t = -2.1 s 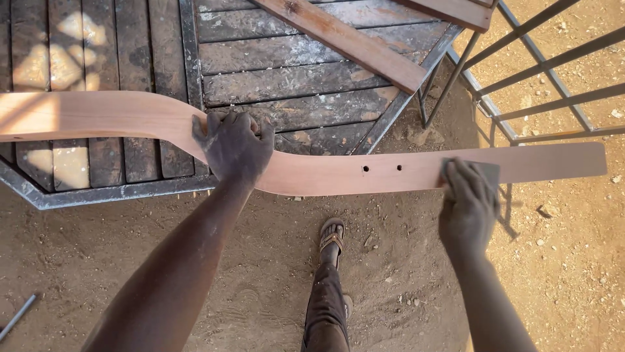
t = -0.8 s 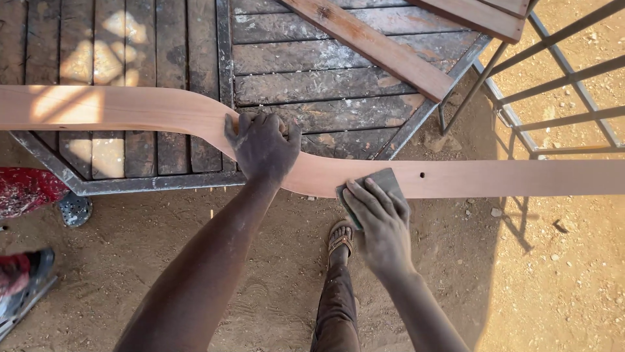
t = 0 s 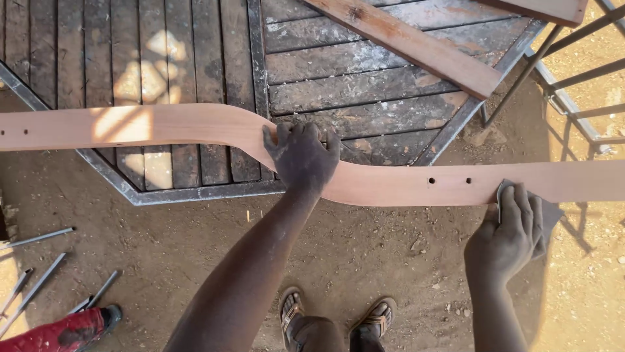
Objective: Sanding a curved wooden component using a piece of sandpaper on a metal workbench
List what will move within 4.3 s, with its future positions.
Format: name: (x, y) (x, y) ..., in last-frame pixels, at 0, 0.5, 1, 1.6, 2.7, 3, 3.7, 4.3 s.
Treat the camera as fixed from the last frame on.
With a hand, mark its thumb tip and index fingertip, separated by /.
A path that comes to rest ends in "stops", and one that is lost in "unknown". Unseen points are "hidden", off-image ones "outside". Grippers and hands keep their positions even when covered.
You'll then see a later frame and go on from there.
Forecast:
long curved wooden piece: (288, 156) (289, 156) (280, 148) stops
folded gray sandpaper: (529, 209) (441, 203) (382, 210) (368, 210) (379, 220) (326, 198) (338, 206) (329, 200)
left hand: (331, 132)/(317, 140) (296, 127)/(287, 133) (249, 104)/(235, 111) (247, 102)/(235, 113) (248, 102)/(238, 112) (246, 103)/(234, 111) (251, 105)/(237, 113) (247, 101)/(237, 111)
right hand: (493, 208)/(506, 188) (416, 204)/(414, 188) (363, 218)/(362, 195) (345, 219)/(350, 196) (357, 216)/(369, 197) (299, 204)/(308, 183) (312, 197)/(319, 185) (307, 202)/(311, 186)

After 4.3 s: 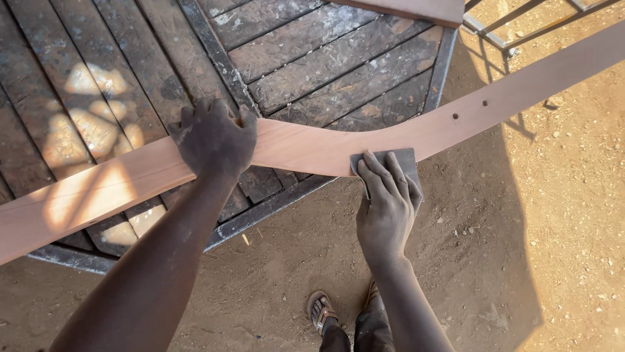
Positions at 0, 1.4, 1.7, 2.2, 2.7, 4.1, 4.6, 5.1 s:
folded gray sandpaper: (386, 170) (376, 166) (353, 165) (354, 171) (371, 167) (474, 124) (381, 156) (369, 156)
right hand: (362, 184)/(359, 165) (364, 186)/(349, 173) (333, 188)/(323, 171) (333, 192)/(325, 174) (354, 186)/(343, 170) (447, 138)/(449, 121) (350, 173)/(351, 148) (334, 171)/(341, 148)

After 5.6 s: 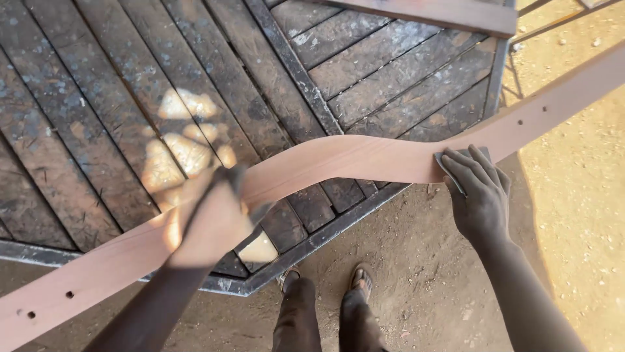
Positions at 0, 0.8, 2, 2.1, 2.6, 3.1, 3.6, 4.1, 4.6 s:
long curved wooden piece: (386, 159) (384, 179) (379, 185) (380, 190) (386, 186) (382, 190) (383, 191) (379, 194) (379, 194)
folded gray sandpaper: (465, 164) (359, 186) (384, 185) (345, 188) (358, 167) (345, 189) (310, 194) (341, 192) (373, 184)
left hand: (269, 188)/(249, 170) (245, 215)/(227, 196) (239, 209)/(228, 197) (237, 213)/(226, 201) (239, 217)/(223, 205) (235, 214)/(218, 207) (239, 217)/(225, 211) (240, 217)/(227, 215) (240, 214)/(227, 216)
right hand: (442, 178)/(442, 161) (334, 194)/(329, 171) (353, 189)/(357, 166) (316, 208)/(314, 183) (332, 192)/(322, 162) (324, 208)/(315, 179) (299, 227)/(280, 202) (325, 213)/(313, 186) (357, 195)/(350, 175)

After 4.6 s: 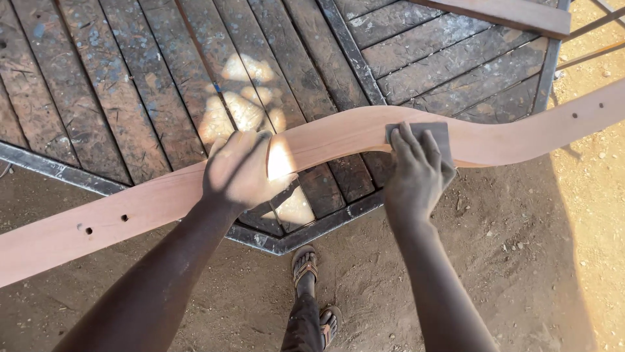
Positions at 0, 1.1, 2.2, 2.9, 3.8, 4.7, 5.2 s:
long curved wooden piece: (435, 135) (419, 137) (414, 141) (397, 136) (307, 173) (308, 133) (403, 123)
folded gray sandpaper: (422, 144) (402, 149) (360, 139) (392, 130) (317, 171) (322, 134) (315, 128)
left hand: (295, 146)/(282, 149) (280, 147)/(266, 151) (290, 158)/(280, 140) (272, 158)/(249, 138) outside outside outside/(0, 156)
right hand: (403, 154)/(398, 135) (382, 156)/(376, 139) (347, 159)/(336, 139) (365, 135)/(366, 125) (308, 184)/(309, 157) (314, 151)/(320, 116) (298, 167)/(284, 125)

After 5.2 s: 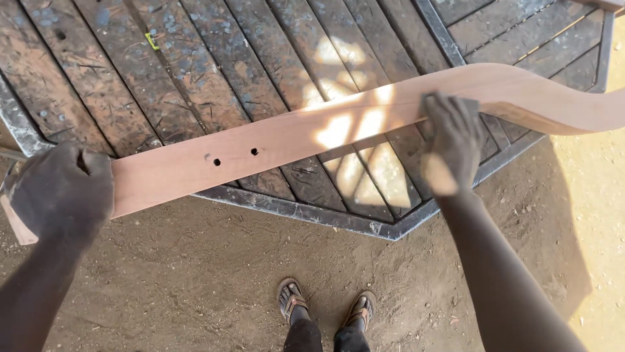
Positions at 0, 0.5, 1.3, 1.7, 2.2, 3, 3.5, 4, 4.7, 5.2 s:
long curved wooden piece: (539, 101) (540, 103) (536, 99) (516, 92) (480, 76) (485, 19) outside outside outside outside
folded gray sandpaper: (452, 111) (388, 145) (404, 133) (380, 137) (361, 100) (367, 24) (371, 29) (340, 30) outside outside
left hand: (85, 156)/(88, 168) (86, 156)/(87, 171) (85, 158)/(86, 172) (140, 183)/(118, 161) (146, 92)/(115, 54) outside outside unknown
right hand: (424, 152)/(412, 110) (376, 138)/(387, 143) (401, 175)/(389, 141) (356, 171)/(361, 139) (335, 120)/(339, 94) (346, 37)/(341, 27) (343, 46)/(344, 32) (324, 49)/(310, 22) (253, 12)/outside (327, 15)/outside

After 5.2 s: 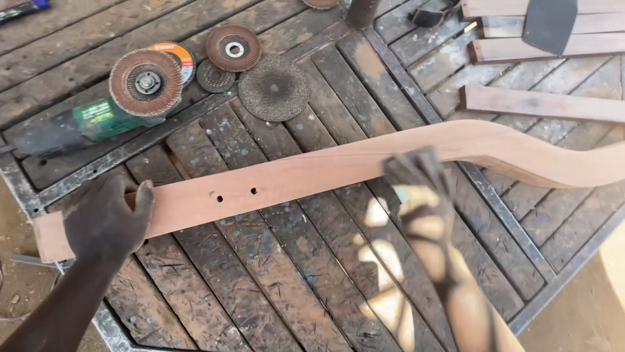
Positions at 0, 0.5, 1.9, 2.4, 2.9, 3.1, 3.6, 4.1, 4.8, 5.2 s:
long curved wooden piece: (527, 156) (529, 154) (516, 151) (517, 154) (513, 152) (509, 155) (515, 153) (489, 153) (482, 196) (495, 193)
folded gray sandpaper: (414, 171) (363, 184) (402, 174) (410, 168) (394, 171) (386, 185) (391, 170) (253, 198) (344, 208) (345, 211)
left hand: (148, 178)/(134, 194) (151, 177)/(141, 190) (142, 182)/(137, 190) (143, 180)/(138, 188) (143, 182)/(138, 188) (144, 182)/(139, 190) (143, 180)/(136, 190) (146, 179)/(136, 189) (146, 209)/(137, 218) (144, 206)/(138, 219)
right hand: (389, 205)/(388, 162) (361, 219)/(347, 179) (422, 189)/(392, 167) (426, 187)/(403, 160) (381, 196)/(375, 172) (390, 204)/(384, 186) (379, 190)/(365, 165) (262, 234)/(231, 207) (321, 218)/(308, 199) (322, 236)/(307, 207)

